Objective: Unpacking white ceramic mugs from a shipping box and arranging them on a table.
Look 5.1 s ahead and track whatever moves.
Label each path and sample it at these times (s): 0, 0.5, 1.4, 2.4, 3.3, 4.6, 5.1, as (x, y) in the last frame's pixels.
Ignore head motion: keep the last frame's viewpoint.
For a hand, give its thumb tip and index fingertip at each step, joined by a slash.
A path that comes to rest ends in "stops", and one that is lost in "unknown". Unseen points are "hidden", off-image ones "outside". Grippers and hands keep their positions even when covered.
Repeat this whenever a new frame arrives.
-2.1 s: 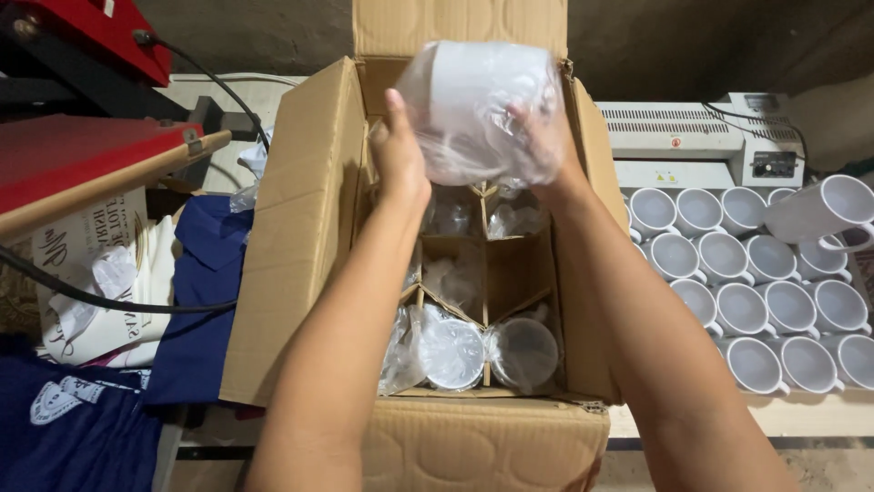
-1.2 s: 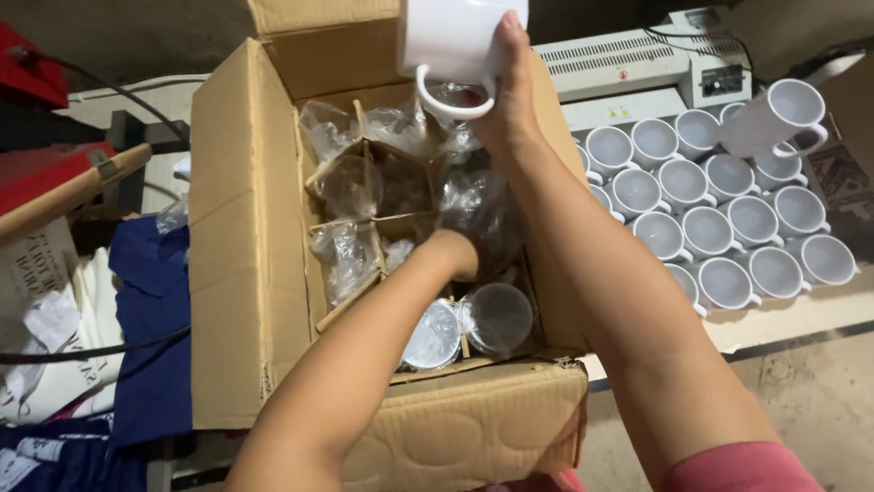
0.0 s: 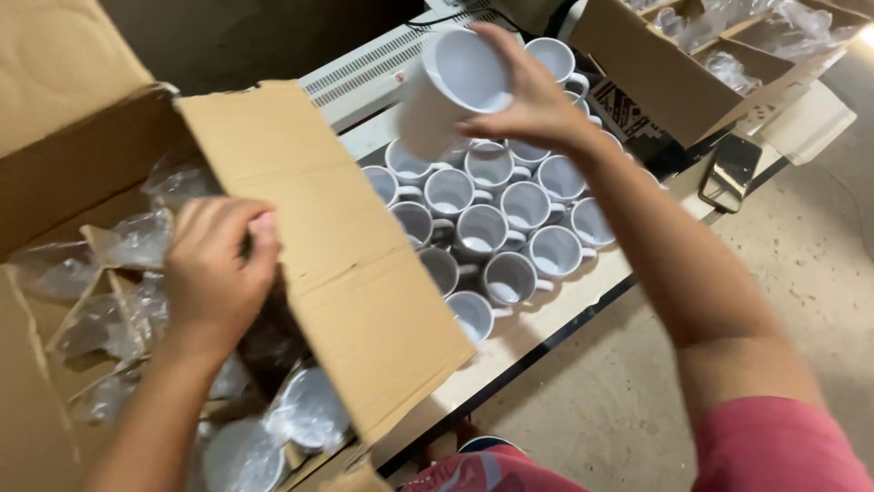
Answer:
white ceramic mug: (453, 89) (531, 125) (496, 126) stops
white ceramic mug: (314, 407) (314, 407) (314, 407) (314, 407) (325, 432) (5, 341) (7, 326)
clear plastic bag: (307, 406) (307, 406) (307, 406) (307, 406) (323, 430) outside outside
left hand: (266, 217)/(265, 213) (472, 175)/(458, 174) (479, 139)/(457, 124) (307, 157)/(292, 124) (346, 357)/(351, 345) outside outside/(59, 251)
right hand: (463, 132)/(472, 27) (531, 157)/(540, 85) (503, 159)/(503, 91) (350, 186)/(309, 124) (247, 333)/(235, 306) (91, 239)/(87, 239) (91, 215)/(69, 219)

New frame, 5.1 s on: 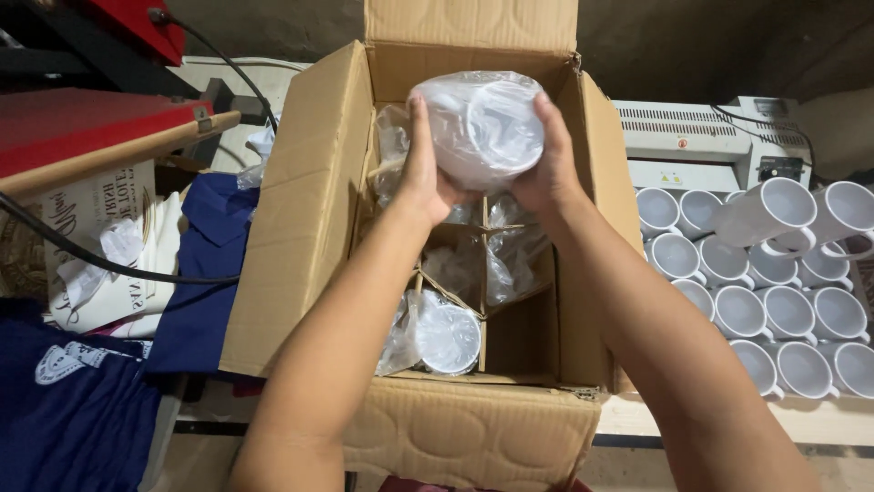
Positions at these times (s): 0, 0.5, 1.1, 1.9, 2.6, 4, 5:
white ceramic mug: (488, 131) (482, 166) (443, 113) (439, 113) (465, 137) (471, 142) (503, 128)
clear plastic bag: (481, 126) (478, 152) (440, 111) (424, 103) (443, 123) (438, 132) (509, 373)
left hand: (408, 95)/(453, 108) (434, 120)/(483, 131) (413, 117)/(439, 113) (415, 126)/(423, 107) (398, 130)/(417, 117) (393, 113)/(413, 117) (516, 363)/(514, 356)
right hand: (544, 95)/(501, 92) (511, 117)/(503, 127) (459, 178)/(479, 95) (478, 160)/(479, 140) (521, 117)/(497, 102) (505, 149)/(505, 104) (539, 135)/(545, 111)

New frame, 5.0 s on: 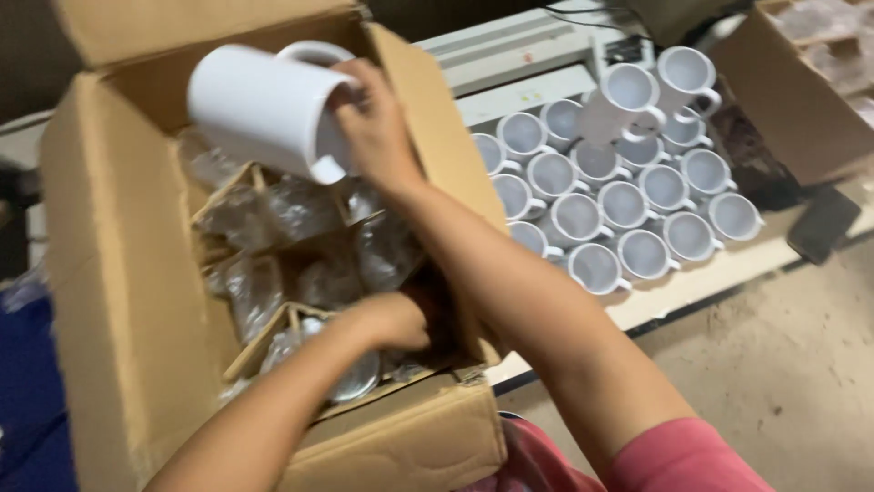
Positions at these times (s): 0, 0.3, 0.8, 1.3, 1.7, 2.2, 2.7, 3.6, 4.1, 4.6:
white ceramic mug: (270, 112) (311, 100) (702, 110) (709, 161) (696, 158) (693, 150) (674, 154) (625, 164) stops
white ceramic mug: (350, 372) (350, 372) (350, 372) (350, 372) (350, 372) (350, 372) (350, 372) (308, 368) (268, 374) (302, 370)
clear plastic bag: (417, 348) (392, 333) stops
clear plastic bag: (347, 369) (347, 369) (347, 369) (347, 369) (347, 369) (347, 369) (347, 369) (298, 365) (285, 374) (316, 378)
left hand: (421, 336)/(420, 328) (386, 211)/(359, 146) (693, 167)/(704, 50) (703, 195)/(713, 119) (688, 190)/(699, 119) (681, 184)/(708, 120) (424, 105)/(404, 63) (321, 331)/(317, 320) (323, 282)/(305, 288) (366, 382)/(368, 333)
right hand: (339, 101)/(332, 71) (373, 84)/(360, 67) (720, 94)/(709, 119) (736, 148)/(729, 168) (722, 145)/(718, 170) (718, 138)/(724, 155) (521, 65)/(539, 43) (274, 241)/(291, 231) (273, 231)/(293, 231) (263, 231)/(293, 233)

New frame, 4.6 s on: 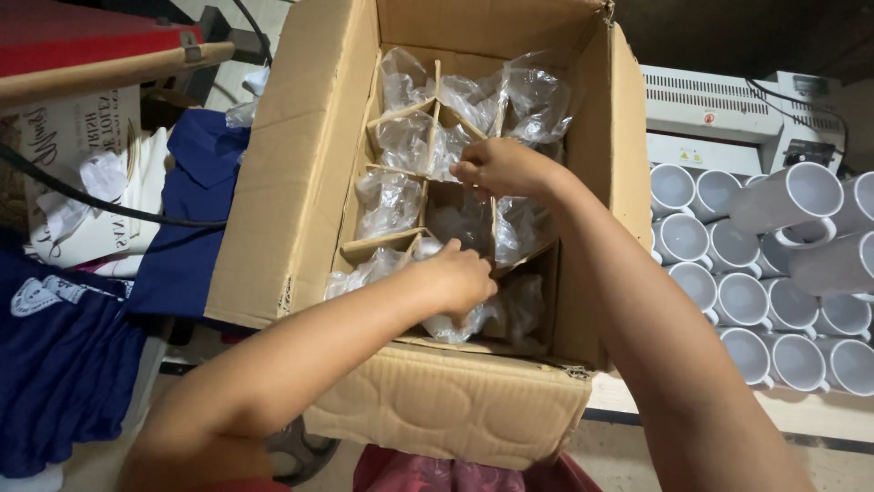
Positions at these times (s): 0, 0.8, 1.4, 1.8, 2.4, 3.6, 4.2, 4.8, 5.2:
white ceramic mug: (451, 298) (479, 317) (466, 102) (520, 72) (498, 87) (473, 23) (551, 36) (544, 51) (528, 54)
clear plastic bag: (457, 312) (465, 308) (443, 104) (513, 59) (509, 87) (438, 50) (464, 84) (474, 317) (467, 319)
left hand: (463, 342)/(479, 301) (475, 282)/(499, 277) (415, 77)/(408, 64) (446, 41)/(482, 54) (464, 55)/(511, 44) (389, 35)/(421, 23) (427, 76)/(439, 56) (501, 315)/(500, 311) (507, 300)/(497, 287)
right hand: (452, 169)/(468, 183) (467, 158)/(477, 171) (523, 51)/(465, 70) (561, 51)/(536, 50) (521, 100)/(519, 87) (511, 87)/(540, 11) (600, 44)/(559, 33) (597, 49)/(584, 37) (553, 69)/(602, 32)

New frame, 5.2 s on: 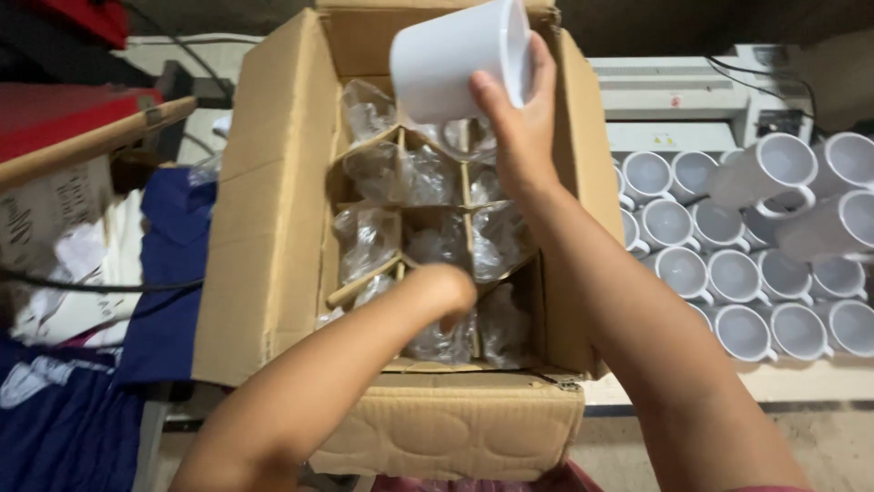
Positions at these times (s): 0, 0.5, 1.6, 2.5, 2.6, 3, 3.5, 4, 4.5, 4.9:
white ceramic mug: (460, 61) (496, 71) (746, 232) (757, 220) (761, 203) (751, 212) stops
clear plastic bag: (441, 335) (427, 306) stops
cardboard divider tray: (434, 219) (434, 219) (434, 219) (434, 219) (434, 219) (434, 219) (434, 219) (434, 219) (434, 219) (412, 199)
left hand: (479, 310)/(469, 298) (509, 166)/(473, 43) (731, 263)/(743, 199) (758, 239)/(742, 208) (759, 208)/(760, 177) (429, 236)/(407, 222) (374, 324)/(376, 301) (403, 276)/(382, 249) (343, 147)/(341, 152) (340, 157)/(340, 163)
right hand: (480, 79)/(529, 32) (504, 131)/outside (760, 268)/(818, 194) (755, 242)/(803, 173) (753, 215)/(789, 150) (493, 204)/(478, 149) (391, 244)/(394, 225) (436, 197)/(451, 193) (519, 108)/(522, 95) (506, 128)/(509, 129)

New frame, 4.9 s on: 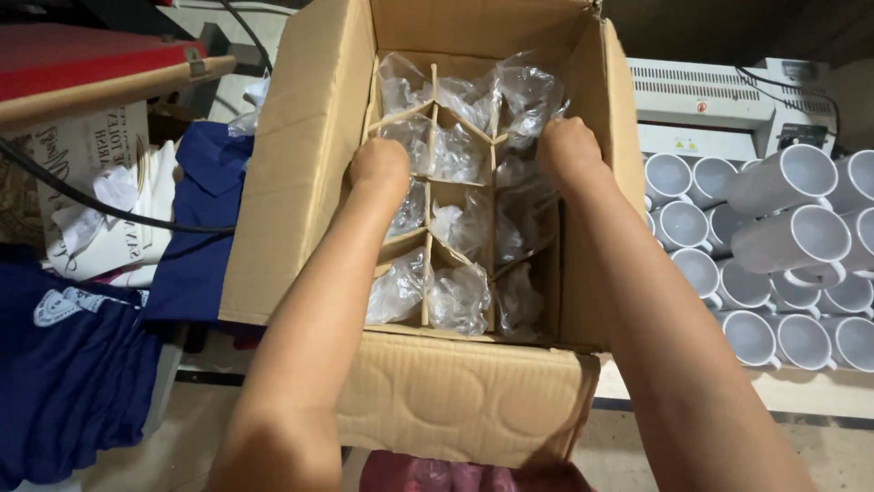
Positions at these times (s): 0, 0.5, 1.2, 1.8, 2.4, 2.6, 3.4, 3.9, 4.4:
cardboard divider tray: (464, 195) (473, 194) (471, 192) (474, 187) (474, 180) (471, 178) (477, 159) (488, 148) (506, 144)
left hand: (388, 152)/(386, 158) (387, 163)/(376, 153) (385, 164)/(373, 150) (386, 151)/(377, 144) (384, 145)/(375, 139) (381, 149)/(371, 135) (376, 126)/(371, 118) (373, 107)/(365, 113) (379, 115)/(365, 110)
right hand: (553, 140)/(555, 141) (552, 155)/(551, 154) (558, 160)/(558, 159) (566, 165)/(569, 161) (570, 167)/(570, 165) (566, 156)/(563, 151) (566, 132)/(569, 128) (577, 132)/(585, 128) (597, 126)/(606, 126)

